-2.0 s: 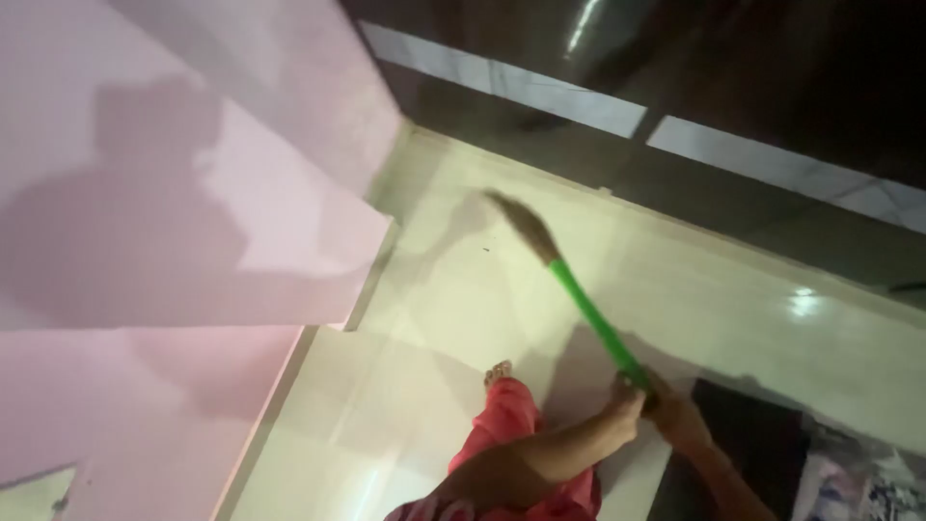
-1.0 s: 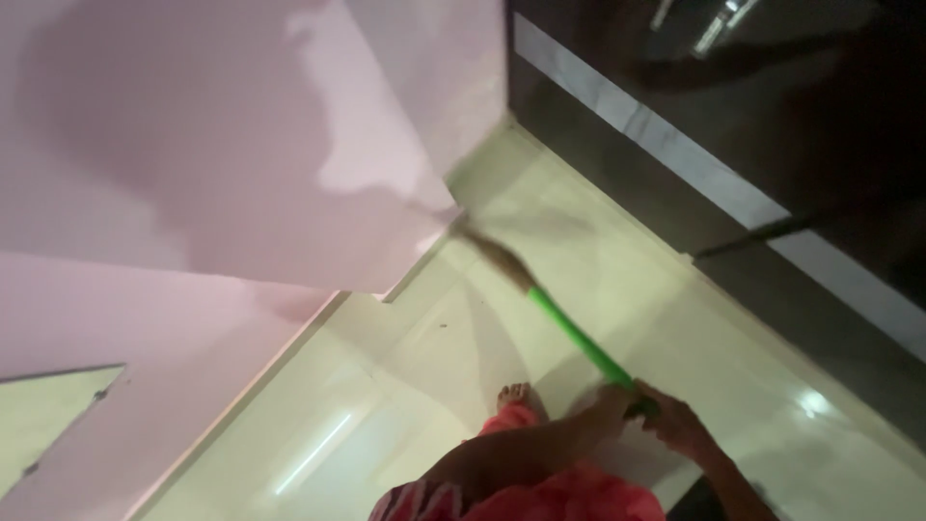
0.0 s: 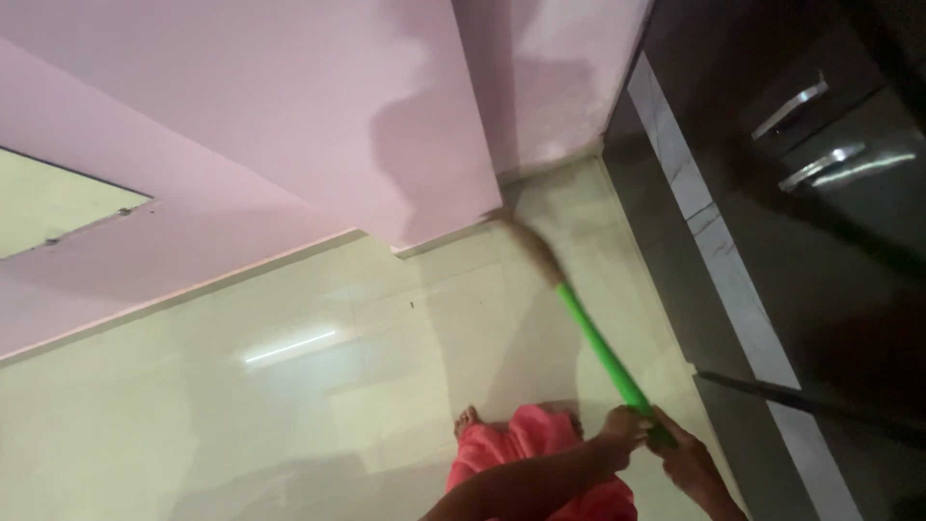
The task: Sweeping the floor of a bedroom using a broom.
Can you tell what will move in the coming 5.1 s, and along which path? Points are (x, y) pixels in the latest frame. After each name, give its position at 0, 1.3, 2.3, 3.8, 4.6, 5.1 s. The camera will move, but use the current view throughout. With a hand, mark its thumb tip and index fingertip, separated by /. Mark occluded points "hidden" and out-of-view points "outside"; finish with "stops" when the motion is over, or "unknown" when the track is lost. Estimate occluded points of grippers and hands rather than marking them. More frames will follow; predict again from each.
grass broom with green handle: (579, 316) (455, 341) (434, 378) (413, 444) (449, 403) (361, 397)
left hand: (652, 425)/(660, 430) (517, 387)/(524, 386) (500, 421)/(502, 431) (478, 471)/(483, 473) (493, 467)/(508, 457) (421, 435)/(426, 436)
right hand: (647, 438)/(647, 410) (501, 382)/(502, 386) (474, 433)/(464, 434) (475, 509)/(470, 498) (479, 482)/(478, 480) (396, 450)/(389, 444)

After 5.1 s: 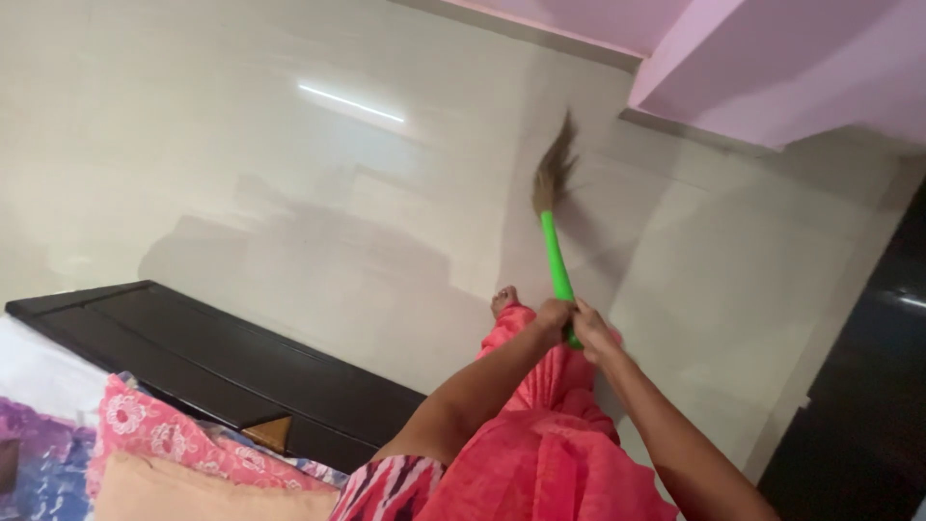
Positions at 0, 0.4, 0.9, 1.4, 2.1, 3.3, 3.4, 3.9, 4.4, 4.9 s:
grass broom with green handle: (550, 234) (559, 204) (546, 245) (467, 174) (514, 141) (460, 80) (489, 105) (456, 174) (369, 96) (415, 176)
left hand: (580, 305)/(582, 307) (596, 304)/(598, 307) (564, 312)/(562, 315) (519, 249)/(517, 254) (548, 204)/(548, 209) (540, 156)/(532, 154) (567, 191)/(560, 191) (500, 218)/(502, 223) (441, 180)/(443, 186) (458, 220)/(460, 222)
right hand: (571, 307)/(560, 296) (591, 309)/(585, 293) (544, 305)/(536, 306) (504, 253)/(499, 248) (533, 205)/(522, 204) (531, 163)/(521, 148) (547, 198)/(542, 185) (477, 220)/(474, 221) (405, 189)/(405, 185) (439, 224)/(438, 227)

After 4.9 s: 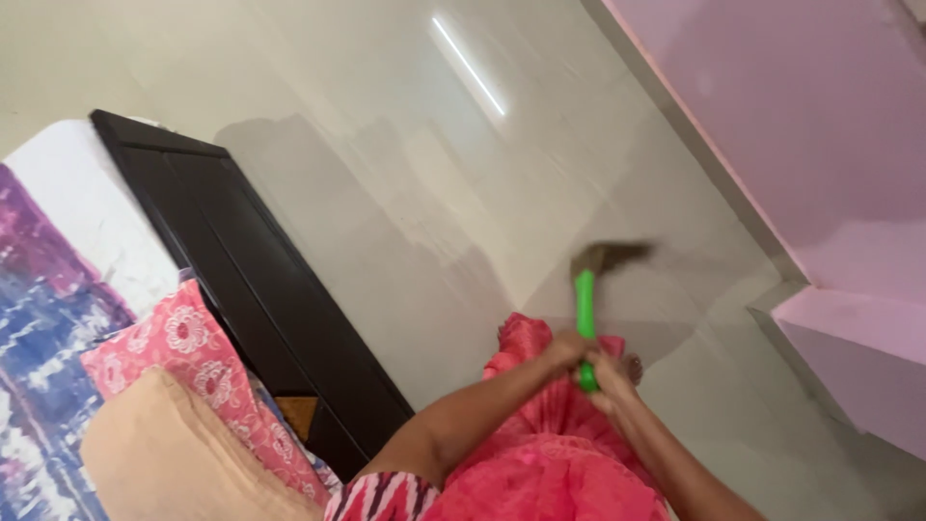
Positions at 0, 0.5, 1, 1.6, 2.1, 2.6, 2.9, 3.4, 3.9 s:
grass broom with green handle: (584, 287) (556, 160) (662, 279) (590, 49) (620, 90) (543, 22) outside (543, 111) outside
left hand: (599, 353)/(597, 354) (581, 262)/(578, 262) (674, 287)/(670, 296) (611, 78)/(608, 96) (660, 168)/(645, 177) (563, 76)/(563, 85) (554, 36)/(551, 36) (572, 171)/(571, 176) (506, 40)/(506, 50)
right hand: (585, 350)/(579, 350) (568, 273)/(563, 263) (663, 289)/(650, 291) (598, 106)/(587, 113) (630, 201)/(637, 182) (552, 87)/(544, 86) (544, 48)/(538, 38) (542, 149)/(539, 151) (485, 31)/(483, 25)

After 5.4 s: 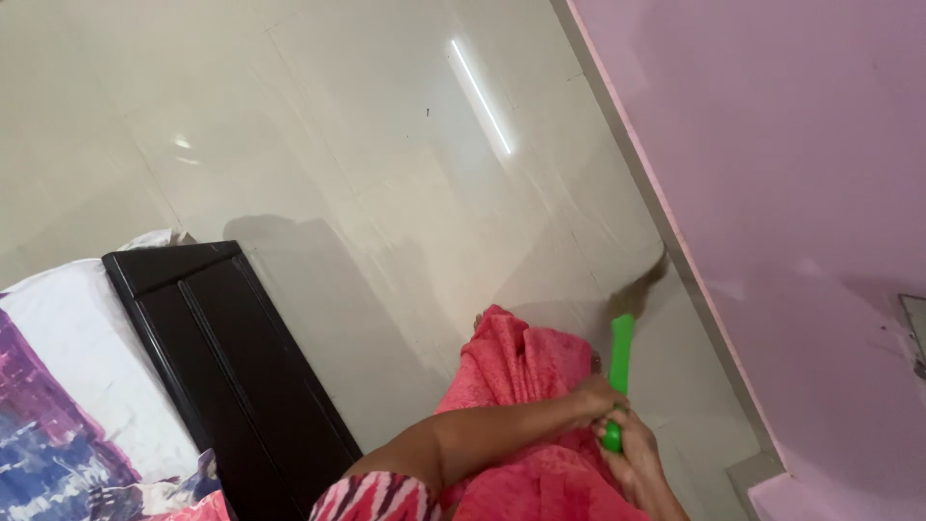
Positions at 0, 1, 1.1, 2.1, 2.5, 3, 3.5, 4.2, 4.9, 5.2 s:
grass broom with green handle: (622, 336) (564, 279) (532, 286) (528, 255) (558, 204) (489, 337) outside outside outside outside
left hand: (630, 400)/(622, 409) (572, 360)/(573, 359) (554, 355)/(555, 360) (596, 280)/(590, 286) (628, 258)/(621, 262) (578, 294)/(573, 295) (556, 421)/(550, 419) outside (522, 519)/(516, 516) (516, 462)/(508, 456)
right hand: (609, 408)/(607, 402) (559, 382)/(556, 360) (544, 372)/(539, 365) (582, 304)/(582, 298) (631, 302)/(617, 288) (612, 367)/(600, 357) (610, 510)/(588, 507) outside outside (522, 489)/(515, 481)

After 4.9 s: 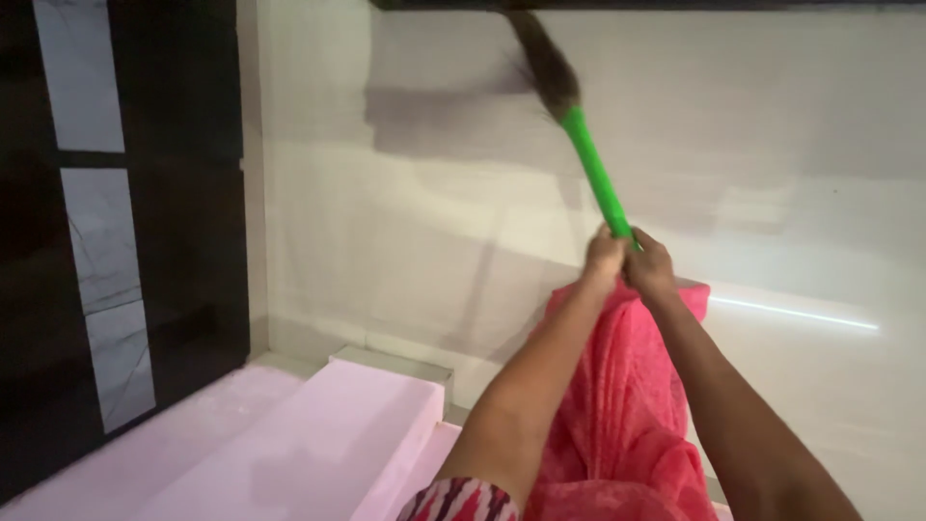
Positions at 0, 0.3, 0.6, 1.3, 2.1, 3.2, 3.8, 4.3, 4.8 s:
grass broom with green handle: (579, 133) (733, 176) (921, 263) (764, 283) outside outside (850, 173) outside outside
left hand: (627, 236)/(624, 225) (753, 310)/(750, 296) (897, 409)/(883, 394) (755, 384)/(749, 384) outside outside (888, 245)/(886, 250) outside outside
right hand: (628, 242)/(621, 230) (755, 319)/(747, 304) (874, 406)/(861, 386) (804, 457)/(819, 434) outside outside outside outside outside

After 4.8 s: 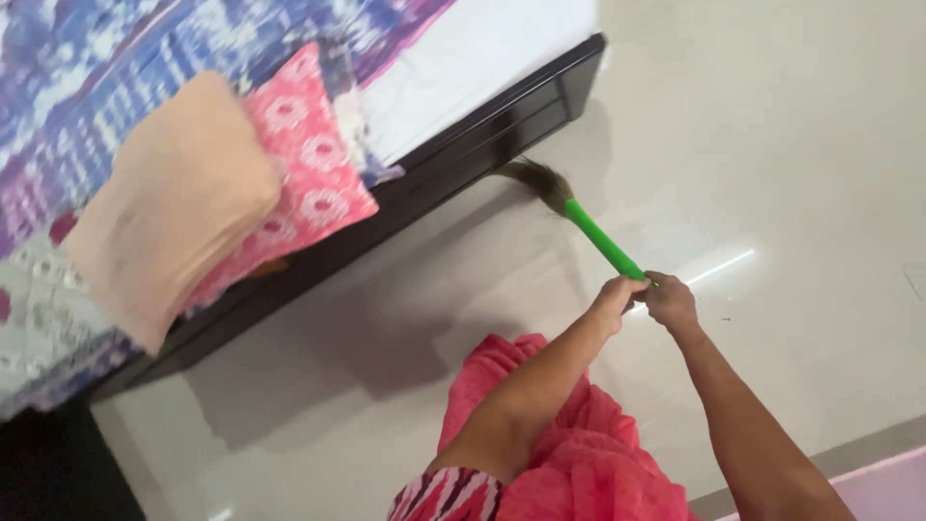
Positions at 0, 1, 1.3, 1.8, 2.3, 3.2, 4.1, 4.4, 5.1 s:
grass broom with green handle: (579, 216) (627, 219) (640, 234) (693, 136) (710, 150) (649, 21) outside outside outside
left hand: (647, 280)/(647, 281) (654, 313)/(644, 316) (665, 337)/(657, 340) (678, 258)/(677, 250) (722, 259)/(724, 258) (674, 118)/(679, 121) (740, 62)/(737, 58) (650, 46)/(650, 44) outside
right hand: (645, 288)/(645, 273) (626, 333)/(650, 317) (630, 336)/(639, 338) (656, 264)/(674, 245) (728, 255)/(721, 256) (710, 97)/(726, 76) (764, 17)/outside outside outside

